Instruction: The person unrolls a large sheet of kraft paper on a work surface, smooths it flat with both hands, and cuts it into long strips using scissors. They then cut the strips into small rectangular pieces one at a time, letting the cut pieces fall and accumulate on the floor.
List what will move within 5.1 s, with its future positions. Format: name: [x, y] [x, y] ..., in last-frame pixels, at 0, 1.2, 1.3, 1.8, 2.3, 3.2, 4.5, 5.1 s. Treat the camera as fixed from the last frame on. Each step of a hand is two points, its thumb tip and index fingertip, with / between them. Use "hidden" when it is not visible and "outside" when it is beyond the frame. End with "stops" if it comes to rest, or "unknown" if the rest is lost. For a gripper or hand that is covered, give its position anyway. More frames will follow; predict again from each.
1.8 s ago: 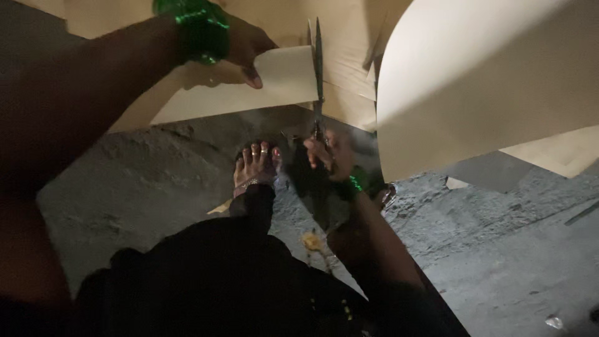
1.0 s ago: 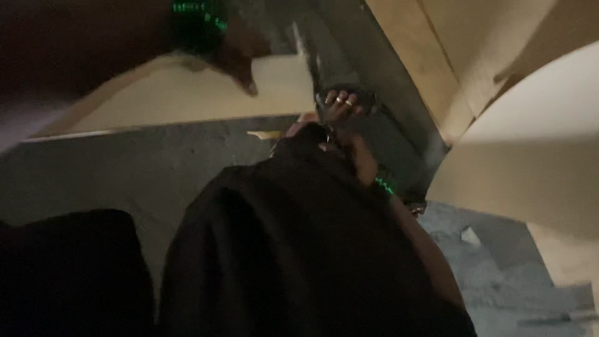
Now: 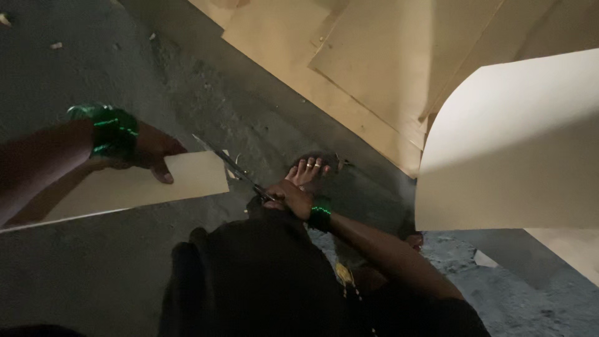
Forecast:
large metal scissors: [241, 175] [335, 111] [395, 104] [473, 150] [397, 123] [361, 132] stops
long kraft paper strip: [117, 189] [187, 124] [197, 34] [468, 74] [454, 66] [454, 77] [456, 86] [456, 97]
left hand: [204, 185]/[221, 165] [214, 122]/[222, 94] [261, 105]/[276, 77] [418, 49]/[430, 45] [347, 58]/[349, 44] [356, 78]/[353, 73] [355, 92]/[350, 86] [360, 87]/[357, 85]
right hand: [273, 197]/[268, 190] [333, 151]/[328, 154] [386, 139]/[372, 149] [442, 182]/[426, 172] [382, 149]/[372, 159] [351, 163]/[351, 171] [345, 168]/[352, 175] [351, 164]/[354, 169]

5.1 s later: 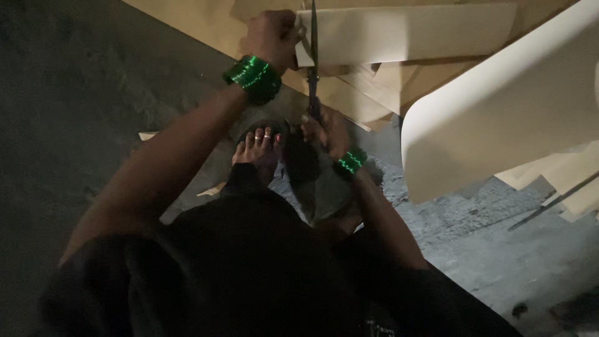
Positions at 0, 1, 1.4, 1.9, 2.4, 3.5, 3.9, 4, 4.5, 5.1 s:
large metal scissors: [313, 79] [313, 80] [316, 72] [337, 49] [324, 43] [235, 113] [207, 137] [203, 138] [195, 150] [217, 90]
long kraft paper strip: [407, 34] [411, 46] [410, 47] [392, 61] stops
small rectangular paper piece: hidden hidden hidden [281, 79] [288, 81] [208, 113] [183, 140] [181, 143] [182, 158] [180, 127]
left hand: [301, 24]/[296, 21] [305, 43]/[298, 40] [306, 47]/[303, 44] [279, 71]/[278, 76] [279, 72]/[279, 77] [200, 96]/[201, 96] [174, 128]/[175, 126] [172, 132]/[175, 129] [170, 145]/[173, 142] [181, 132]/[184, 133]
right hand: [303, 117]/[307, 123] [298, 114]/[306, 124] [302, 101]/[306, 108] [292, 104]/[305, 100] [303, 112]/[304, 111] [252, 155]/[255, 148] [227, 176]/[250, 147] [225, 178]/[237, 150] [218, 186]/[240, 174] [229, 151]/[247, 141]

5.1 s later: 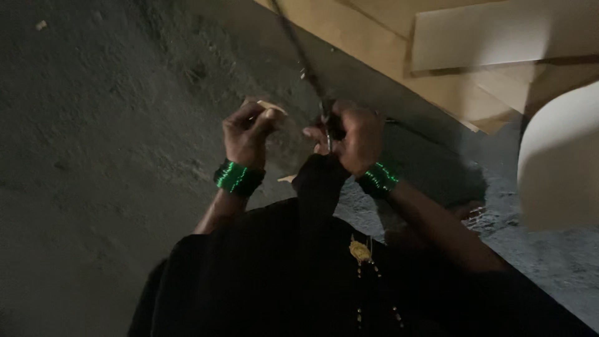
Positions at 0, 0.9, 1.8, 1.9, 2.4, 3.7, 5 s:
large metal scissors: [309, 75] [426, 46] [449, 25] [457, 23] [392, 69] [284, 139] [583, 29]
small rectangular paper piece: [271, 108] [369, 102] [373, 94] [378, 46] [380, 3] [258, 123] [442, 89]
left hand: [271, 112]/[274, 115] [361, 99]/[364, 93] [369, 79]/[361, 67] [366, 41]/[355, 35] [379, 9]/outside [248, 126]/[245, 121] [444, 74]/[463, 23]
right hand: [312, 137]/[331, 129] [390, 98]/[408, 94] [390, 94]/[406, 87] [398, 97]/[405, 89] [382, 148]/[391, 115] [290, 171]/[307, 154] [451, 98]/[474, 74]

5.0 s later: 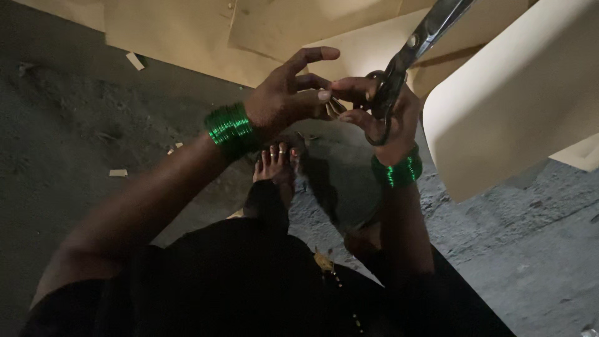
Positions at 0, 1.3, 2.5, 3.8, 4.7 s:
large metal scissors: [412, 47] [410, 52] [382, 88] [319, 115] [305, 111]
small rectangular paper piece: [332, 108] [341, 117] [303, 113] [290, 61] [285, 89]
left hand: [328, 96]/[334, 52] [338, 104]/[330, 57] [295, 102]/[306, 108] [282, 53]/[260, 20] [281, 79]/[280, 80]
right hand: [339, 114]/[353, 91] [355, 116]/[367, 101] [334, 113]/[334, 106] [339, 165]/[329, 152] [317, 169]/[316, 144]

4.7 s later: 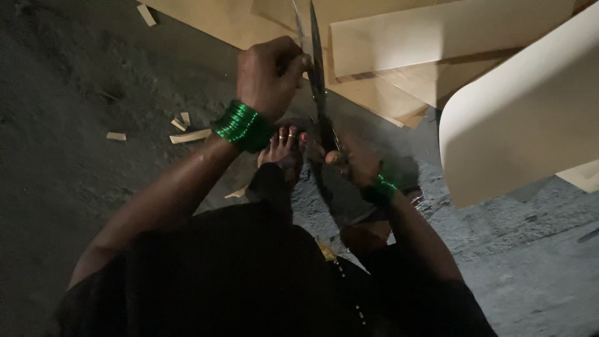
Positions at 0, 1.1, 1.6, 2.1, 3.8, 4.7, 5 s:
large metal scissors: [319, 95] [302, 101] [294, 103] [291, 94] [363, 105] [348, 76] [346, 74]
long kraft paper strip: [447, 34] [447, 34] [447, 34] [447, 34] outside outside outside
small rectangular paper piece: [305, 67] [295, 63] [293, 53] [278, 25] hidden hidden hidden
left hand: [302, 56]/[301, 57] [294, 58]/[287, 68] [287, 65]/[277, 72] [274, 38]/[268, 48] outside [331, 16]/[323, 11] [332, 19]/[320, 7]
right hand: [325, 157]/[326, 132] [314, 163]/[311, 156] [293, 160]/[291, 140] [307, 151]/[296, 134] [363, 156]/[364, 147] [345, 120]/[344, 121] [338, 122]/[343, 123]

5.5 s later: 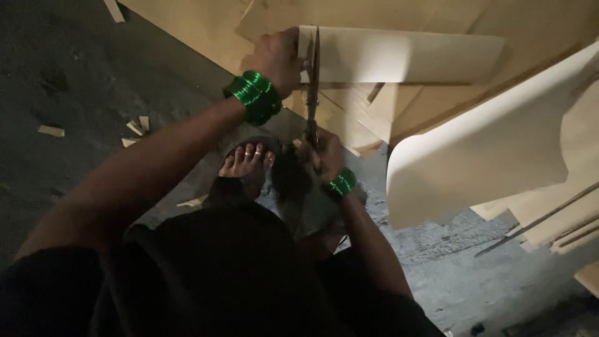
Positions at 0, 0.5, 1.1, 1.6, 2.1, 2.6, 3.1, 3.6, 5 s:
large metal scissors: [313, 101] [312, 95] [307, 96] [304, 102] [306, 109] [245, 118] [216, 138] [202, 151] [256, 81]
long kraft paper strip: [401, 57] [406, 58] [413, 72] [416, 87] [413, 96] [375, 116] stops
small rectangular paper piece: hidden hidden [299, 69] [300, 85] [298, 85] [222, 112] [193, 130] [185, 148] [222, 134]
left hand: [305, 62]/[300, 50] [306, 40]/[299, 30] [294, 64]/[291, 38] [301, 58]/[296, 60] [296, 72]/[289, 78] [218, 92]/[213, 85] [182, 109]/[182, 112] [170, 128]/[168, 128] [210, 126]/[209, 119]
right hand: [298, 140]/[305, 144] [298, 136]/[303, 142] [293, 138]/[298, 138] [289, 141]/[298, 142] [293, 136]/[299, 138] [259, 174]/[256, 156] [230, 192]/[233, 160] [212, 194]/[228, 163] [237, 136]/[252, 128]

